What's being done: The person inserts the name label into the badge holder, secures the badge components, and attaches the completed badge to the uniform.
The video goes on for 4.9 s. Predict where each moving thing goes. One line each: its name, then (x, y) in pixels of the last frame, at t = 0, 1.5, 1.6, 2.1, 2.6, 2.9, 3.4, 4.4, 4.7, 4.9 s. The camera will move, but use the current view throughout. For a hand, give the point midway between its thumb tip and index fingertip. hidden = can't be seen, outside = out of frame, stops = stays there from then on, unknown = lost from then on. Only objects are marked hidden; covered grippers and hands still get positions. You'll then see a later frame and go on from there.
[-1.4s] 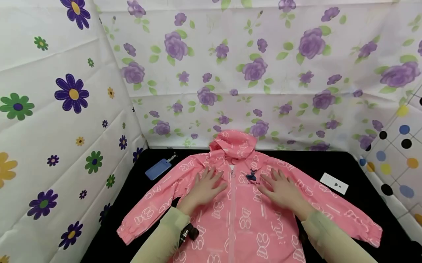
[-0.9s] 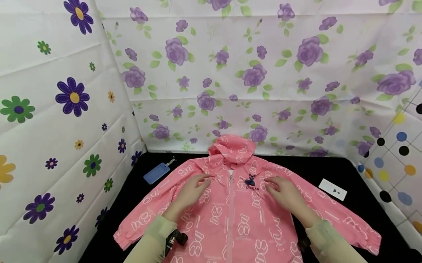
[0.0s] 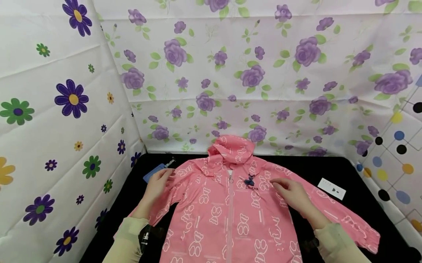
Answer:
metal badge clip with clear strap: (171, 161) (171, 162) (171, 162) (171, 163) (169, 163) (167, 163) (167, 164) (166, 161) (165, 158) (163, 155)
left hand: (172, 168) (157, 172) (157, 172) (158, 172) (155, 172) (155, 172) (152, 170) stops

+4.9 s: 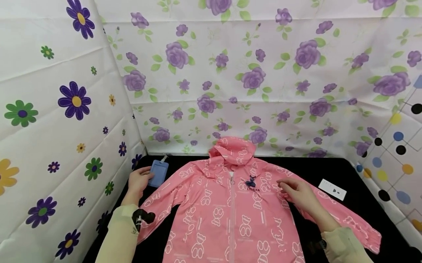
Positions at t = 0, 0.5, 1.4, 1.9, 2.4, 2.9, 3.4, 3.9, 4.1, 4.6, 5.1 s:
blue badge holder: (158, 174) (155, 169) (180, 172) (202, 177) (219, 180) (230, 183) (236, 189) (237, 192) (237, 192) (239, 196) (242, 198)
metal badge clip with clear strap: (164, 157) (158, 151) (188, 153) (213, 159) (233, 164) (248, 168) (256, 180) (259, 187) (260, 188) (261, 191) (259, 193)
left hand: (152, 169) (148, 163) (174, 167) (195, 169) (211, 172) (224, 174) (230, 179) (232, 181) (233, 182) (235, 186) (235, 186)
right hand: (274, 181) (277, 180) (281, 180) (275, 178) (268, 176) (265, 173) (265, 174) (259, 179) (259, 182) (259, 188) (258, 190)

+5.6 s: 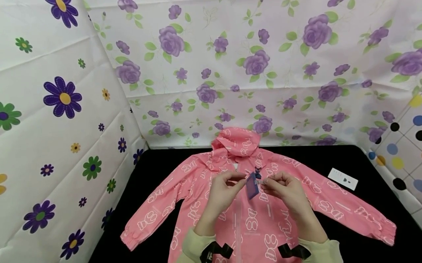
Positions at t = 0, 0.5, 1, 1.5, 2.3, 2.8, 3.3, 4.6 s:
blue badge holder: (252, 186) (251, 179) (245, 180) (245, 179) (246, 178) (246, 179) (247, 179) (249, 183)

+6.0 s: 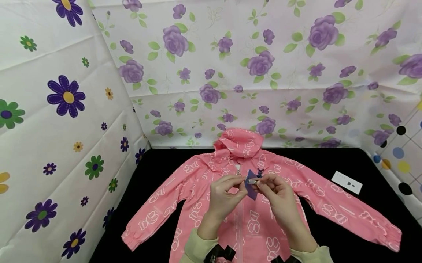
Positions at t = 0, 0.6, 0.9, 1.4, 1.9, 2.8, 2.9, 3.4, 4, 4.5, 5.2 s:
metal badge clip with clear strap: (255, 181) (259, 178) (261, 177) (266, 176) (268, 176) (272, 178) (273, 178) (274, 178) stops
right hand: (256, 181) (261, 176) (264, 174) (268, 172) (269, 170) (272, 170) (273, 169) (275, 168) stops

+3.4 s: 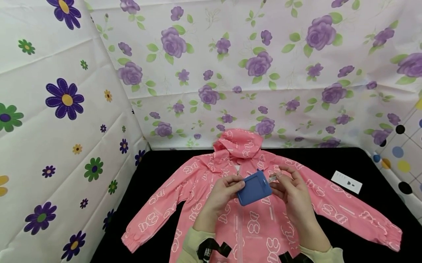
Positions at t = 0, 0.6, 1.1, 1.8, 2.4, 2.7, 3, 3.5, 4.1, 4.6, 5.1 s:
blue badge holder: (254, 188) (253, 189) (252, 189) (252, 189) (249, 187) (247, 185) stops
metal badge clip with clear strap: (273, 178) (273, 179) (275, 178) (275, 178) (275, 177) (275, 175) (278, 175) (273, 185) (272, 187) (270, 187) (268, 186)
left hand: (242, 181) (241, 181) (240, 181) (240, 181) (238, 180) (236, 178) stops
right hand: (274, 169) (273, 167) (273, 168) (275, 167) (277, 167) (275, 172) (278, 173) (270, 181) (269, 184) stops

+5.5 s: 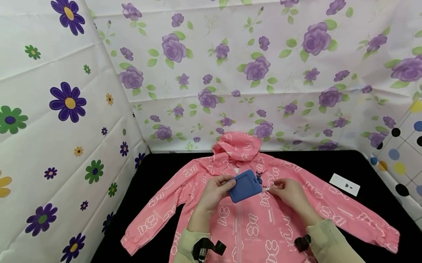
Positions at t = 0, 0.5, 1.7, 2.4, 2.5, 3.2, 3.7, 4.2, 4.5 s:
blue badge holder: (245, 186) (244, 186) (247, 183) (246, 182) (246, 183) (243, 179) (241, 175) (247, 175) (253, 181)
left hand: (233, 179) (233, 179) (235, 180) (235, 179) (235, 179) (234, 178) (233, 175) (236, 177) (242, 184)
right hand: (267, 185) (269, 186) (281, 172) (277, 173) (278, 173) (271, 177) (267, 179) stops

